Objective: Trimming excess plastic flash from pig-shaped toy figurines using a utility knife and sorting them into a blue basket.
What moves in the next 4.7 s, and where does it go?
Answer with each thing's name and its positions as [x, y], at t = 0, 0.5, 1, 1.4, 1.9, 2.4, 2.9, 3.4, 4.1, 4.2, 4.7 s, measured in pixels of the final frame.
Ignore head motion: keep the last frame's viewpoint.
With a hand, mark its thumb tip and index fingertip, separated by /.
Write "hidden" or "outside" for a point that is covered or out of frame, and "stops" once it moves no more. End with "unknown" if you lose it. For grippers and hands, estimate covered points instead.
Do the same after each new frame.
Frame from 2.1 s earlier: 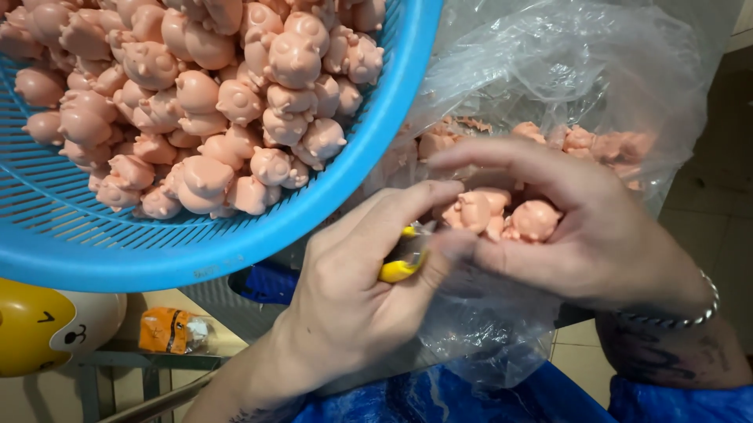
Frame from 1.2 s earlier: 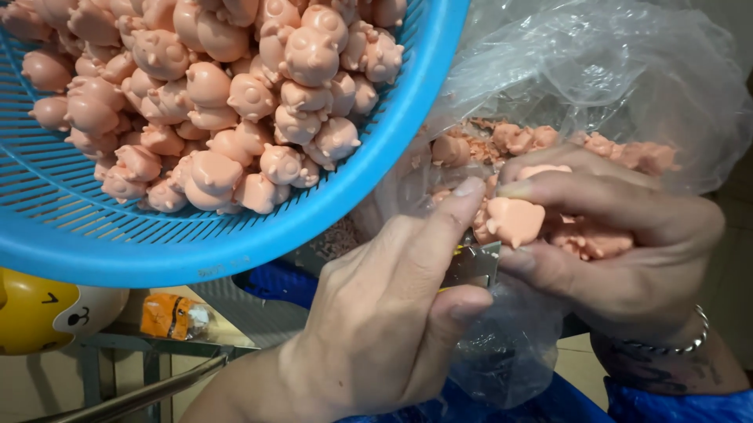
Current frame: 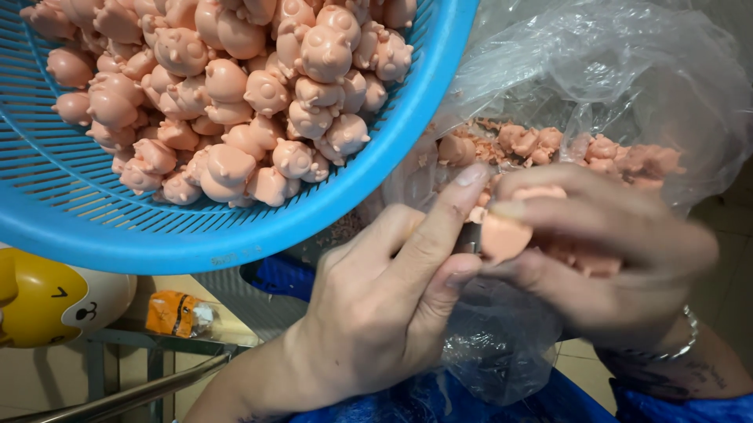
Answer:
yellow utility knife: [467, 242] [486, 258] [489, 263] [490, 268] [483, 273] [482, 272] [457, 264] [410, 297] [360, 151] [355, 121] [139, 26]
pink pig figurine: [504, 235] [522, 216] [522, 225] [519, 233] [513, 240] [512, 239] [517, 232] [492, 97] hidden hidden hidden
pink pig figurine: hidden hidden hidden hidden hidden hidden hidden hidden [486, 179] [483, 181] [486, 196]
pink pig figurine: [591, 261] [583, 199] [572, 201] [573, 204] [574, 207] [578, 209] [583, 203] [612, 106] [584, 184] [579, 185] [587, 197]
left hand: [476, 258]/[466, 184] [492, 283]/[486, 185] [496, 288]/[490, 186] [497, 293]/[488, 192] [487, 300]/[491, 196] [488, 295]/[487, 198] [457, 297]/[457, 189] [401, 320]/[435, 205] [308, 190]/[311, 95] [309, 138]/[335, 52] [158, 36]/outside
right hand: [498, 267]/[512, 202] [557, 203]/[486, 193] [552, 202]/[481, 210] [551, 213]/[479, 212] [547, 229]/[488, 223] [543, 231]/[486, 225] [549, 217]/[496, 232] [531, 206]/[500, 127] [504, 208]/[475, 146] [502, 213]/[474, 149] [508, 226]/[474, 169]

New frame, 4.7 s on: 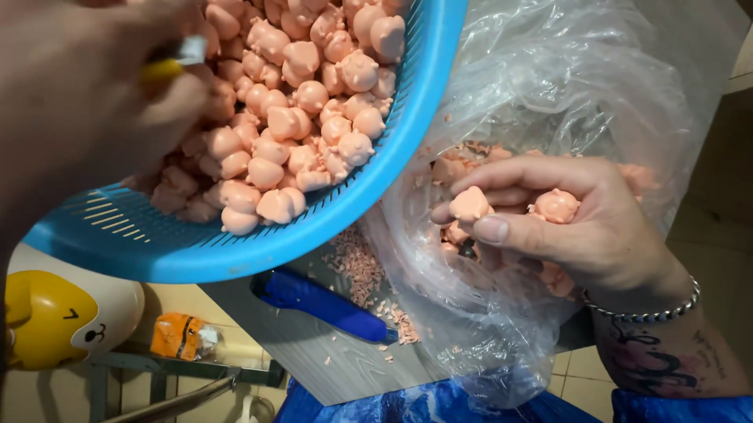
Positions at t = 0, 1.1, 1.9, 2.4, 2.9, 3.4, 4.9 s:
yellow utility knife: [171, 63] [464, 255] [449, 238] [462, 253] [467, 250] [467, 250] [409, 239]
pink pig figurine: [469, 207] [502, 226] [503, 217] [501, 221] [498, 223] [497, 223] hidden
pink pig figurine: [555, 207] [591, 237] [593, 230] [583, 209] [588, 216] [592, 216] [498, 192]
left hand: [186, 72]/[191, 32] [470, 274]/[462, 197] [457, 258]/[443, 184] [468, 271]/[464, 192] [470, 269]/[466, 191] [466, 265]/[465, 186] [399, 268]/[422, 187]
right hand: [489, 233]/[459, 183] [503, 263]/[504, 202] [508, 248]/[505, 192] [530, 220]/[499, 184] [523, 224]/[496, 185] [521, 223]/[494, 184] [521, 164]/[491, 183]

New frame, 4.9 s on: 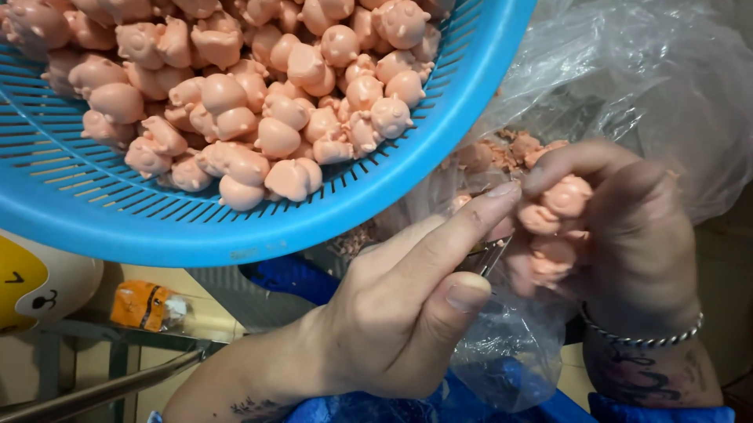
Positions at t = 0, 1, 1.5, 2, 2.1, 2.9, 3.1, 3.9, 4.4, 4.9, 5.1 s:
yellow utility knife: [482, 256] [482, 247] [494, 258] [508, 253] [506, 255] [509, 265] [511, 264] [502, 260] [498, 260] [476, 272] [479, 267]
pink pig figurine: [557, 203] [529, 205] [529, 221] [536, 228] [535, 230] [540, 226] [539, 224] [526, 229] [541, 228] [302, 0] [302, 0]
pink pig figurine: hidden hidden hidden hidden hidden hidden hidden hidden hidden [621, 182] [541, 235]
pink pig figurine: [551, 258] [579, 306] [557, 304] [565, 305] [567, 305] [581, 308] [579, 303] [566, 301] [589, 300] [616, 221] [594, 257]
left hand: [475, 291]/[497, 195] [482, 278]/[488, 193] [501, 279]/[494, 192] [511, 276]/[513, 204] [507, 276]/[513, 204] [512, 285]/[512, 200] [512, 284]/[514, 200] [506, 281]/[506, 192] [495, 286]/[494, 191] [475, 291]/[483, 205] [480, 292]/[490, 202]
right hand: [593, 176]/[545, 192] [546, 248]/[531, 178] [533, 257]/[528, 195] [530, 265]/[539, 202] [525, 264]/[539, 202] [580, 227]/[537, 182] [577, 229]/[537, 185] [549, 243]/[529, 185] [575, 231]/[542, 179] [745, 31]/[542, 139] [588, 174]/[511, 169]

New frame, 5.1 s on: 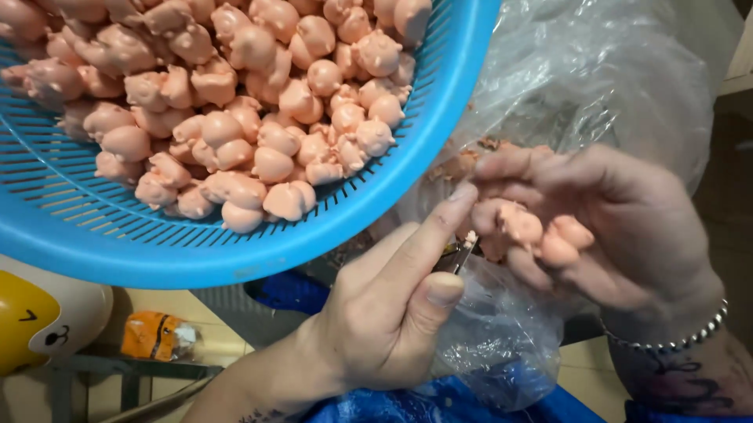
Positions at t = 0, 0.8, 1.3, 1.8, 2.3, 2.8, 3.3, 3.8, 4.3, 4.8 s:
yellow utility knife: [454, 256] [488, 263] [483, 249] [484, 255] [472, 238] [486, 254] [487, 256] [484, 254] [472, 242] [449, 266]
pink pig figurine: [515, 224] [531, 194] [520, 216] [516, 232] [514, 227] [517, 223] [514, 231] [509, 232] [516, 221] [309, 95]
pink pig figurine: [565, 241] [579, 209] hidden hidden hidden hidden hidden hidden hidden [575, 172]
left hand: [456, 278]/[460, 196] [484, 283]/[497, 209] [486, 267]/[481, 188] [490, 271]/[487, 195] [476, 262]/[467, 180] [493, 279]/[482, 192] [491, 278]/[484, 195] [487, 278]/[481, 194] [474, 278]/[468, 188] [455, 287]/[461, 214]
right hand: [553, 164]/[482, 165] [538, 225]/[515, 163] [506, 259]/[507, 196] [506, 274]/[507, 211] [510, 264]/[509, 190] [542, 241]/[525, 186] [539, 247]/[521, 190] [529, 254]/[516, 196] [551, 224]/[523, 173] [635, 58]/[542, 134]

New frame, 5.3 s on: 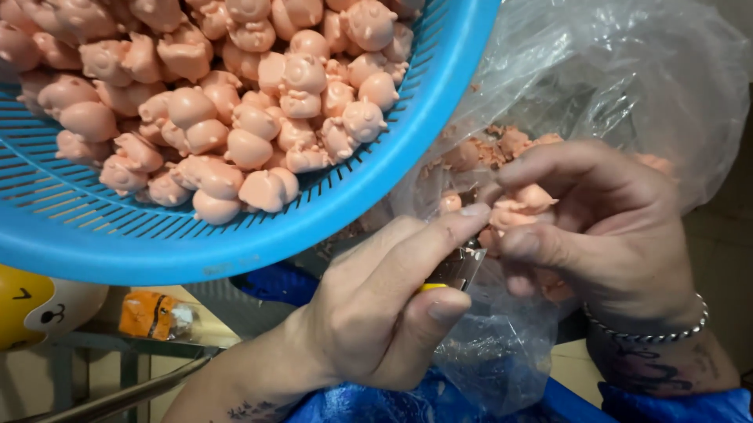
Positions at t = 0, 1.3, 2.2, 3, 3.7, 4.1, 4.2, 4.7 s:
yellow utility knife: [455, 270] [472, 258] [474, 266] [477, 270] [477, 262] [472, 263] [474, 262] [434, 246]
pink pig figurine: [520, 211] [509, 231] [512, 231] [511, 234] [509, 231] [500, 229] [503, 231] [515, 182]
left hand: [462, 300]/[465, 220] [474, 279]/[475, 202] [479, 289]/[474, 197] [481, 294]/[477, 205] [480, 283]/[479, 193] [473, 286]/[471, 198] [473, 284]/[473, 196] [435, 275]/[441, 184]
right hand: [509, 238]/[506, 172] [498, 270]/[518, 206] [554, 237]/[510, 187] [551, 237]/[499, 192] [546, 233]/[506, 184] [536, 233]/[502, 180] [535, 234]/[502, 182] [548, 198]/[524, 129]

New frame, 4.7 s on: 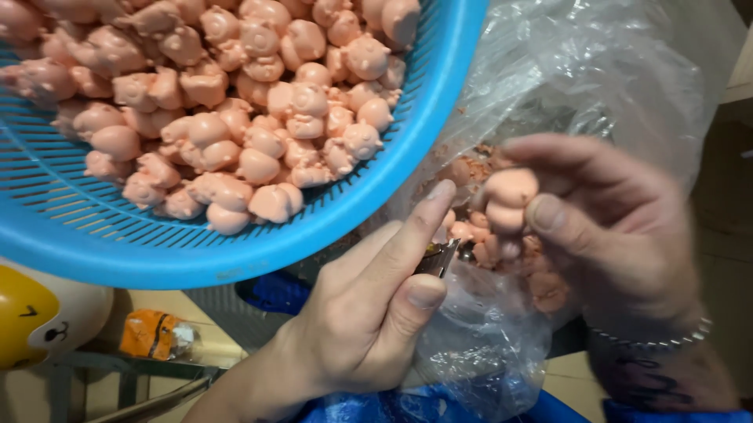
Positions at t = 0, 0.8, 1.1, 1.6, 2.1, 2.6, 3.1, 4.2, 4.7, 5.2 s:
yellow utility knife: [437, 258] [473, 262] [501, 280] [482, 282] [478, 280] [472, 270] [479, 276] [468, 273] [487, 291] [484, 291]
pink pig figurine: hidden hidden hidden hidden [541, 220] [504, 241] [512, 250] [518, 245] [519, 253] [510, 258]
left hand: [438, 286]/[442, 201] [477, 283]/[473, 205] [496, 297]/[504, 221] [486, 301]/[489, 220] [481, 303]/[478, 226] [475, 293]/[469, 215] [480, 298]/[474, 221] [471, 296]/[467, 220] [494, 311]/[485, 223] [491, 310]/[479, 224]
right hand: [541, 214]/[518, 151] [527, 208]/[512, 155] [554, 283]/[532, 239] [579, 291]/[560, 241] [546, 237]/[547, 194] [516, 278]/[540, 220] [505, 294]/[544, 231] [540, 285]/[539, 213] [546, 287]/[530, 221] [535, 293]/[515, 228]

